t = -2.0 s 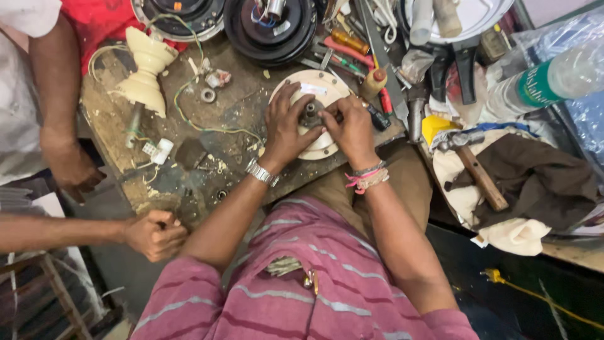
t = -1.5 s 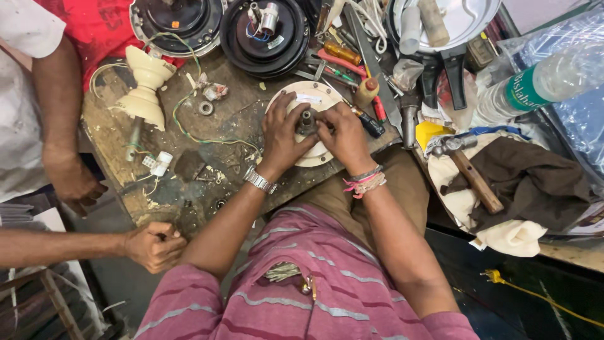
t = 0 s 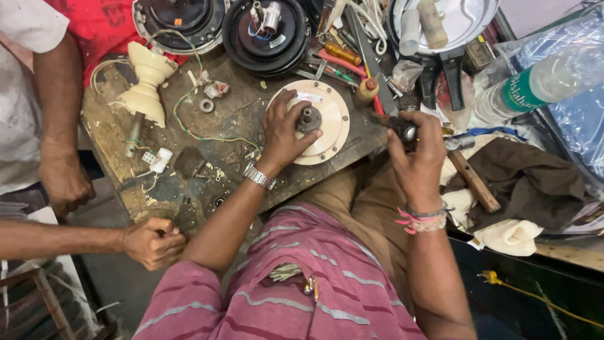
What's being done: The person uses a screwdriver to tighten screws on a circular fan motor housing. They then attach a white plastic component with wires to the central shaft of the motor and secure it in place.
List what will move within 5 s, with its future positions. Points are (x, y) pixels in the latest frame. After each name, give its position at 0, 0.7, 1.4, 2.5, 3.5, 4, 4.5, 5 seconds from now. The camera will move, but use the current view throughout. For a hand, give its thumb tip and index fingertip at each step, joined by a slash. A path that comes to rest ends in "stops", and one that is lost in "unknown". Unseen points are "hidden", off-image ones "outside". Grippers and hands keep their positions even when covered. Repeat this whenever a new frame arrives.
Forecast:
black-handled screwdriver: (389, 122) (375, 109) (347, 105) (332, 105) (334, 99) (324, 101) (343, 93) (346, 106)
left hand: (319, 134)/(307, 104) (318, 134)/(309, 106) (317, 133)/(308, 105) (318, 133)/(307, 104) (316, 134)/(306, 105) (316, 135)/(305, 105) (318, 131)/(303, 102) (309, 154)/(293, 105)
right hand: (393, 132)/(407, 116) (379, 116)/(414, 79) (343, 107)/(364, 68) (327, 112)/(319, 65) (331, 109)/(322, 62) (326, 108)/(308, 72) (344, 89)/(357, 49) (345, 107)/(365, 65)

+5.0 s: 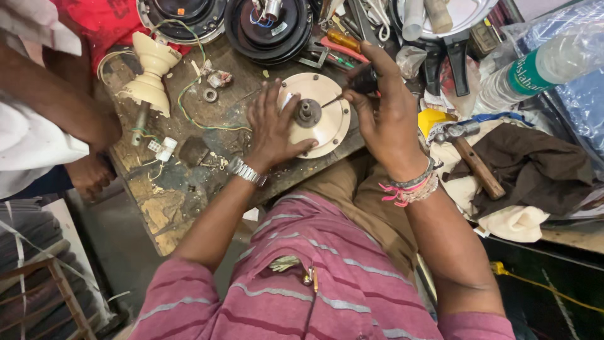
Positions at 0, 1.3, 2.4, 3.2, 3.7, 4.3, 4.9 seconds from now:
black-handled screwdriver: (349, 92) (351, 91) hidden (338, 85) (337, 83) (337, 88) (337, 94)
left hand: (313, 145)/(297, 95) (323, 122)/(316, 90) (325, 123)/(317, 90) (323, 123)/(317, 91) (322, 124)/(317, 90) (323, 121)/(314, 90) (330, 115)/(315, 87)
right hand: (348, 93)/(368, 48) (351, 94)/(364, 49) (330, 97)/(328, 52) (334, 92)/(338, 44) (329, 87)/(331, 35) (344, 93)/(335, 55) (347, 104)/(334, 76)

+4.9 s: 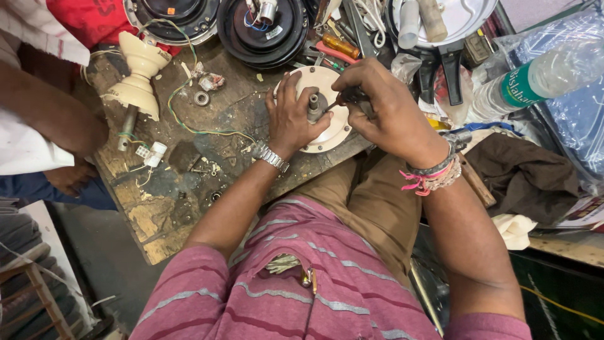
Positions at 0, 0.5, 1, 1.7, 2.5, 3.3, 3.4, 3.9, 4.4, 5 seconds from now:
black-handled screwdriver: (343, 99) (343, 100) (338, 93) (343, 90) (364, 92) (358, 89) (357, 89) (354, 91) (344, 94) (344, 80)
right hand: (352, 109)/(341, 81) (353, 115)/(341, 89) (345, 99)/(323, 75) (341, 94)/(344, 53) (362, 92)/(388, 50) (350, 83)/(375, 44) (350, 84)/(372, 45) (343, 87)/(366, 46) (336, 100)/(337, 55) (345, 88)/(339, 38)

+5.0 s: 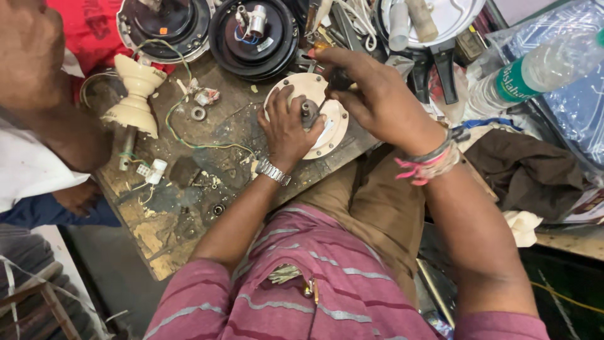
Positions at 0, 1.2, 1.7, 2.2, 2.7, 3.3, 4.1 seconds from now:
black-handled screwdriver: (332, 90) (334, 97) (330, 99) (324, 97) (313, 92) (443, 122) (419, 97)
left hand: (322, 119)/(302, 97) (322, 119)/(302, 98) (321, 123)/(304, 100) (321, 124)/(305, 99) (319, 123)/(304, 100) (320, 138)/(279, 93) (332, 191)/(331, 189)
right hand: (334, 97)/(324, 50) (344, 105)/(338, 73) (339, 104)/(327, 78) (322, 106)/(313, 71) (323, 102)/(313, 67) (437, 130)/(466, 128) (367, 166)/(374, 150)

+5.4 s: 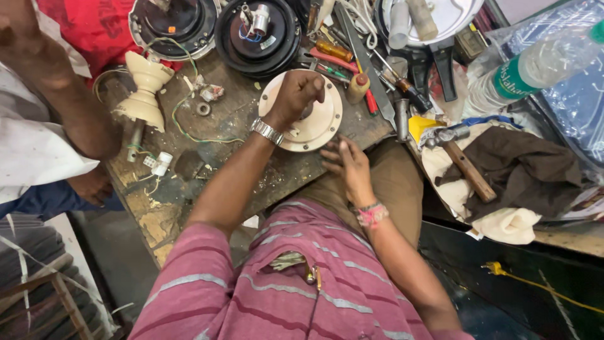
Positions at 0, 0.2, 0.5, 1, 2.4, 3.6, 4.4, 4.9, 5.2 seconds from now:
cream circular fan motor housing: (300, 110) (301, 117) (311, 166) (315, 164) (306, 139) (315, 166) (311, 141) (308, 126) (310, 122)
left hand: (319, 83)/(317, 102) (337, 100)/(325, 112) (362, 176)/(354, 174) (350, 132)/(344, 146) (339, 96)/(333, 117) (351, 139)/(344, 156) (332, 91)/(331, 114) (294, 83)/(301, 73) (311, 163)/(290, 106)
right hand: (344, 144)/(338, 136) (344, 139)/(333, 132) (324, 120)/(314, 114) (370, 172)/(361, 163) (383, 212)/(374, 205) (325, 160)/(317, 144) (379, 156)/(346, 145) (322, 173)/(344, 134) (326, 164)/(348, 117)

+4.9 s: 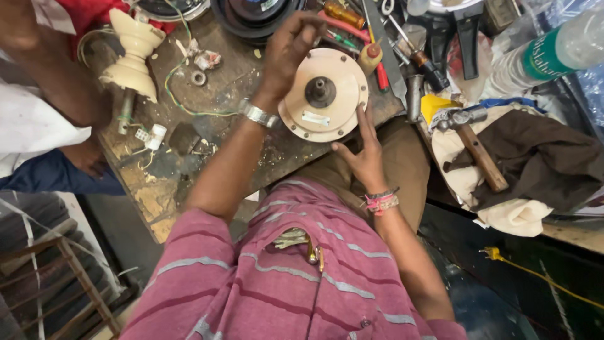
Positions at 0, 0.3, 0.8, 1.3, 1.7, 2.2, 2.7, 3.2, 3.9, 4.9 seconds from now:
left hand: (313, 44)/(320, 33) (322, 137)/(305, 72) (324, 140)/(303, 75) (323, 137)/(304, 73) (323, 138)/(304, 74) (323, 137)/(303, 72) (325, 137)/(304, 71) (325, 138)/(304, 72) (324, 138)/(302, 73) (330, 101)/(325, 60)
right hand: (334, 148)/(361, 107) (338, 139)/(367, 88) (337, 139)/(364, 92) (339, 137)/(364, 93) (337, 136)/(363, 92) (337, 136)/(362, 92) (337, 136)/(361, 91) (338, 136)/(362, 91) (337, 137)/(360, 92) (341, 140)/(365, 95)

